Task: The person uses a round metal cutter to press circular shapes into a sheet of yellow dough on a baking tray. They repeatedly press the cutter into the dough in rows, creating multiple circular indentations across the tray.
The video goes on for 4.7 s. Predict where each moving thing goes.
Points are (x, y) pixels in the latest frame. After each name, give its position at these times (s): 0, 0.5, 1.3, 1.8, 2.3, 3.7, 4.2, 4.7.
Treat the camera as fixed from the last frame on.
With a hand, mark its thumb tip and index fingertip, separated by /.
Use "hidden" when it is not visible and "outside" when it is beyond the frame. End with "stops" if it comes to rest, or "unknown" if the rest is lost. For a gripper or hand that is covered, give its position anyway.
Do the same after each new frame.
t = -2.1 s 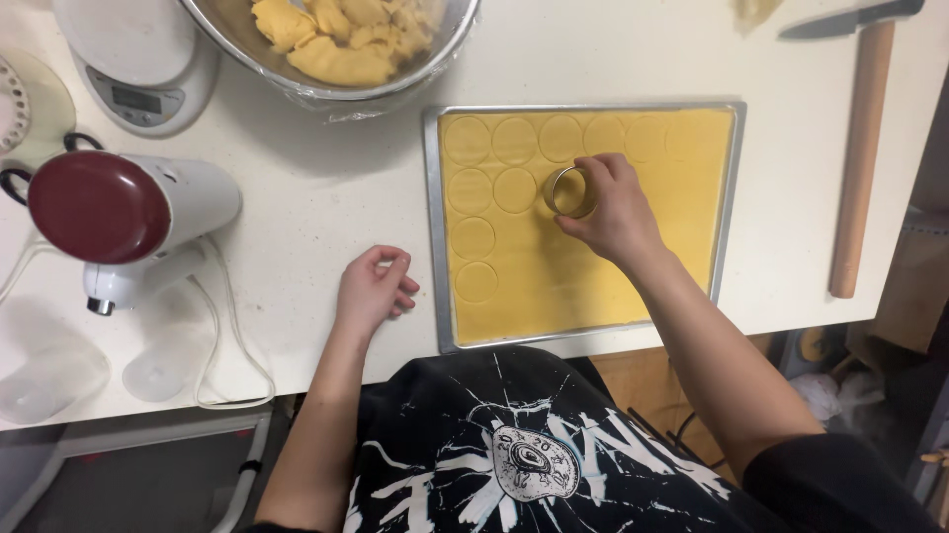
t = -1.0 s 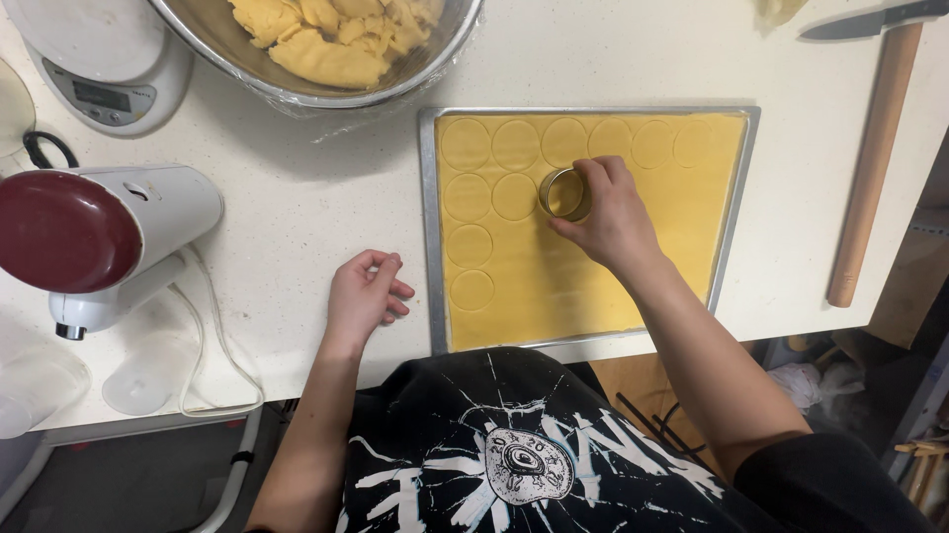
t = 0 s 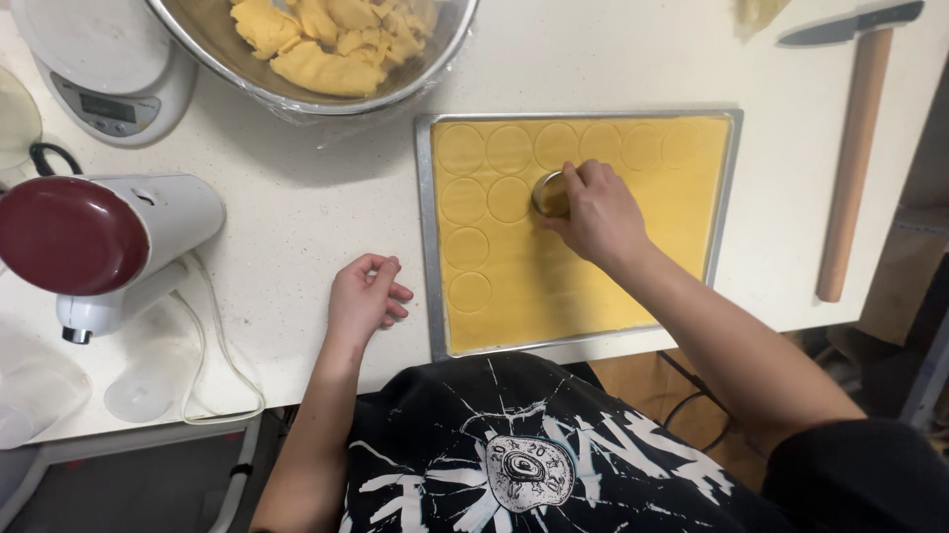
round metal cookie cutter: (556, 195) (558, 192) (598, 193) (597, 193) (597, 192) (604, 186) (594, 187) (638, 204)
left hand: (395, 260)/(400, 273) (395, 261)/(400, 268) (390, 261)/(396, 272) (392, 263)/(399, 272) (391, 262)/(398, 274) (395, 257)/(400, 267) (384, 247)/(392, 260) (360, 246)/(373, 264)
right hand: (547, 225)/(569, 166) (554, 225)/(567, 170) (588, 223)/(618, 168) (583, 219)/(616, 167) (585, 220)/(617, 169) (595, 217)/(607, 152) (583, 217)/(612, 177) (621, 232)/(652, 175)

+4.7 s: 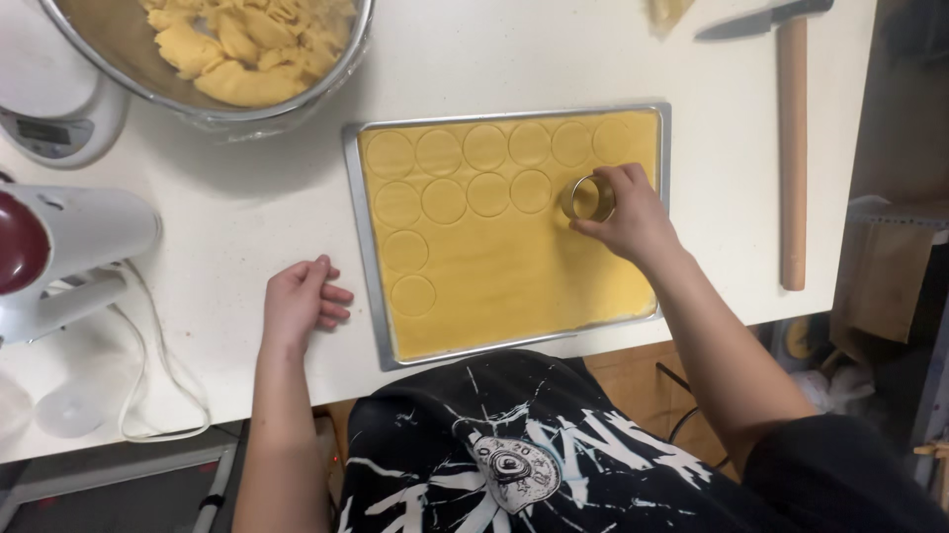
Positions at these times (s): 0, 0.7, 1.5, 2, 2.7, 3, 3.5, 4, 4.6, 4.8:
round metal cookie cutter: (589, 200) (579, 193) (576, 195) (577, 195) (573, 193) (573, 197) (582, 194) (637, 176) (621, 185) (620, 184)
right hand: (576, 228)/(599, 172) (570, 221)/(592, 167) (567, 223)/(589, 171) (567, 223)/(588, 169) (565, 224)/(585, 165) (566, 224)/(590, 170) (582, 220)/(587, 177) (627, 203)/(651, 151) (615, 215)/(635, 162) (613, 213)/(635, 160)

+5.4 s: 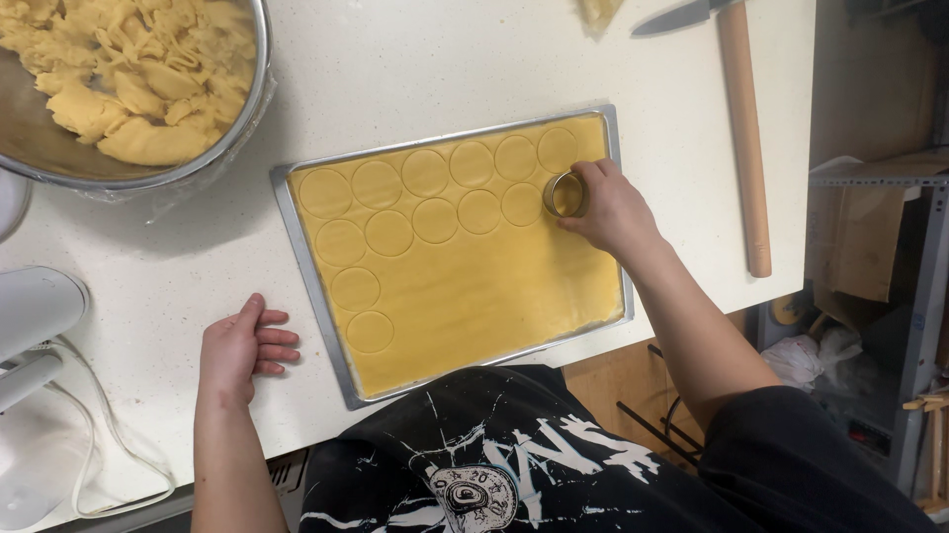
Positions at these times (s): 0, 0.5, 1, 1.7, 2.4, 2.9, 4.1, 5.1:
round metal cookie cutter: (565, 195) (565, 194) (569, 195) (581, 186) (411, 277) (397, 280) (400, 277) (400, 269)
right hand: (561, 226)/(578, 167) (560, 227)/(576, 164) (570, 223)/(569, 167) (582, 210)/(584, 163) (422, 306)/(411, 245) (403, 308)/(399, 248) (404, 309)/(404, 246) (409, 298)/(412, 255)

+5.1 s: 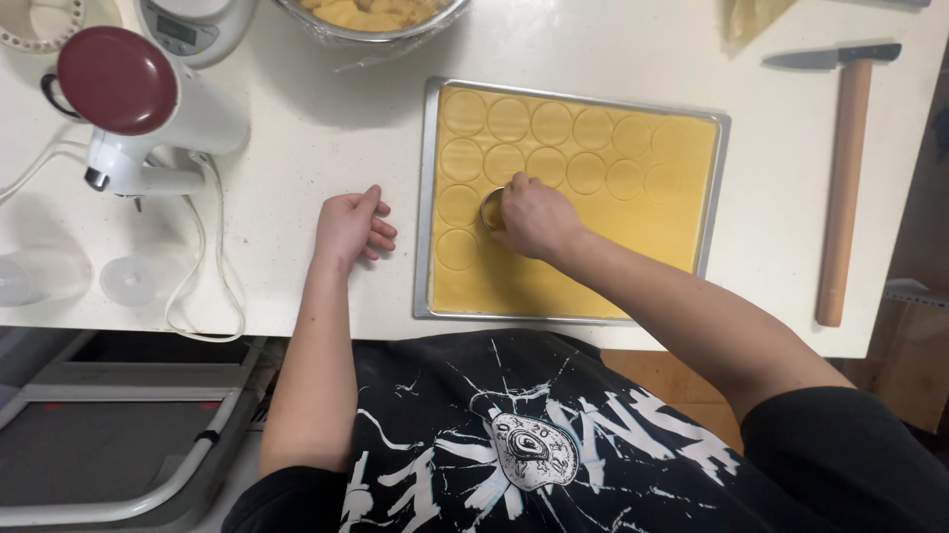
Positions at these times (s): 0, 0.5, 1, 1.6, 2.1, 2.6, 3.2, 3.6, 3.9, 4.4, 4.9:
round metal cookie cutter: (501, 210) (544, 204) (543, 212) (544, 211) (543, 214) (542, 214) (547, 210) (588, 211) stops
right hand: (502, 238)/(516, 200) (544, 233)/(555, 181) (540, 240)/(556, 189) (539, 239)/(558, 189) (541, 242)/(557, 190) (548, 238)/(553, 199) (562, 237)/(562, 191) (586, 239)/(602, 189) (580, 241)/(599, 190) stops

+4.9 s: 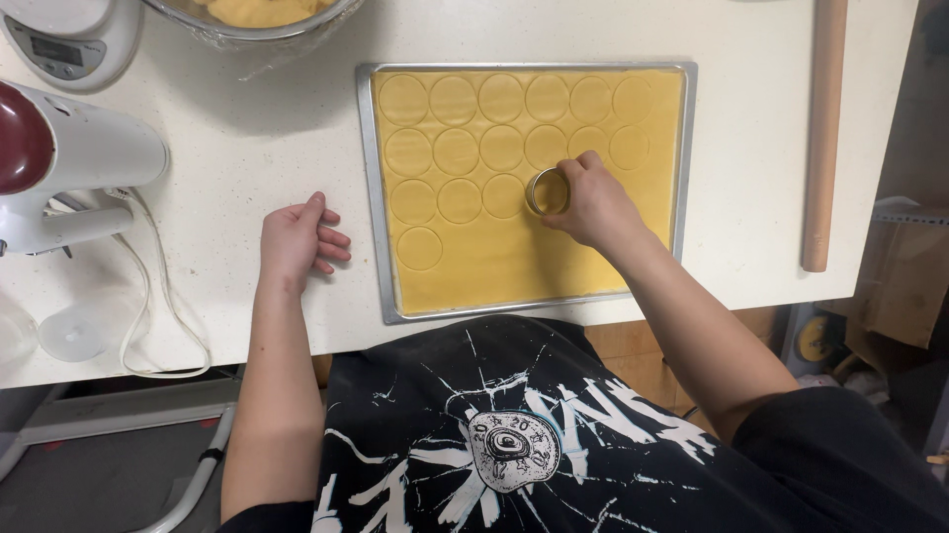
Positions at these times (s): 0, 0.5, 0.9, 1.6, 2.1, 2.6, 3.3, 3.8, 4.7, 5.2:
round metal cookie cutter: (549, 192) (549, 194) (546, 195) (543, 190) (600, 182) (586, 185) (585, 187) (584, 189) (579, 188) (639, 193)
right hand: (546, 224)/(563, 169) (547, 226)/(562, 166) (549, 227)/(564, 186) (552, 217)/(554, 176) (596, 214)/(616, 155) (585, 217)/(603, 161) (582, 219)/(602, 162) (580, 222)/(602, 174) (580, 219)/(599, 186) (629, 217)/(650, 169)

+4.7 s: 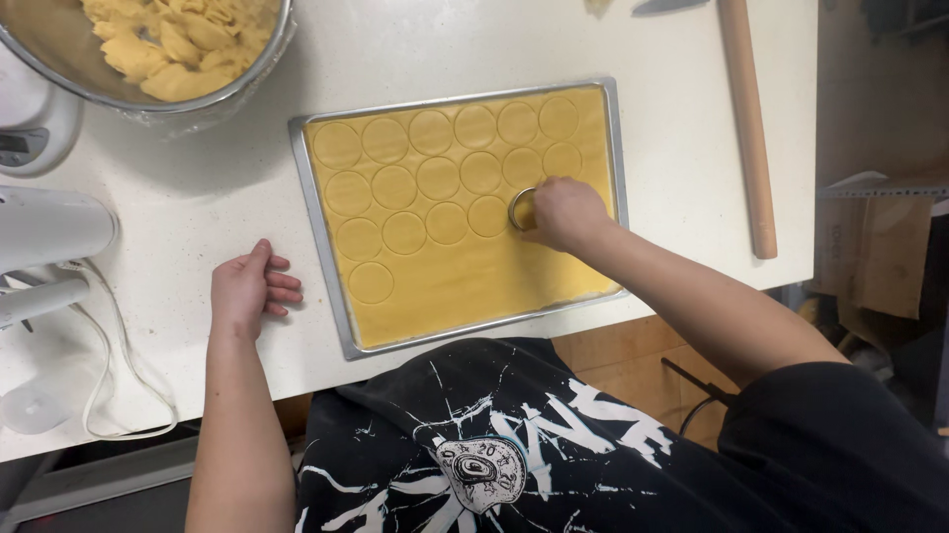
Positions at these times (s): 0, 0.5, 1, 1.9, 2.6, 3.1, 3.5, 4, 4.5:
round metal cookie cutter: (529, 210) (584, 209) (571, 200) (567, 203) (568, 203) (570, 201) (548, 219) (429, 274) (426, 266)
left hand: (263, 243)/(286, 267) (265, 242)/(287, 265) (265, 244)/(287, 268) (265, 245)/(286, 268) (264, 243)/(285, 267) (267, 237)/(288, 261) (267, 238)/(291, 259) (295, 248)/(313, 262) (294, 254)/(308, 261)
right hand: (534, 239)/(548, 205) (577, 233)/(592, 185) (566, 227)/(576, 176) (561, 229)/(575, 177) (563, 230)/(575, 179) (569, 228)/(564, 189) (528, 243)/(556, 190) (424, 300)/(431, 244) (422, 291)/(434, 239)

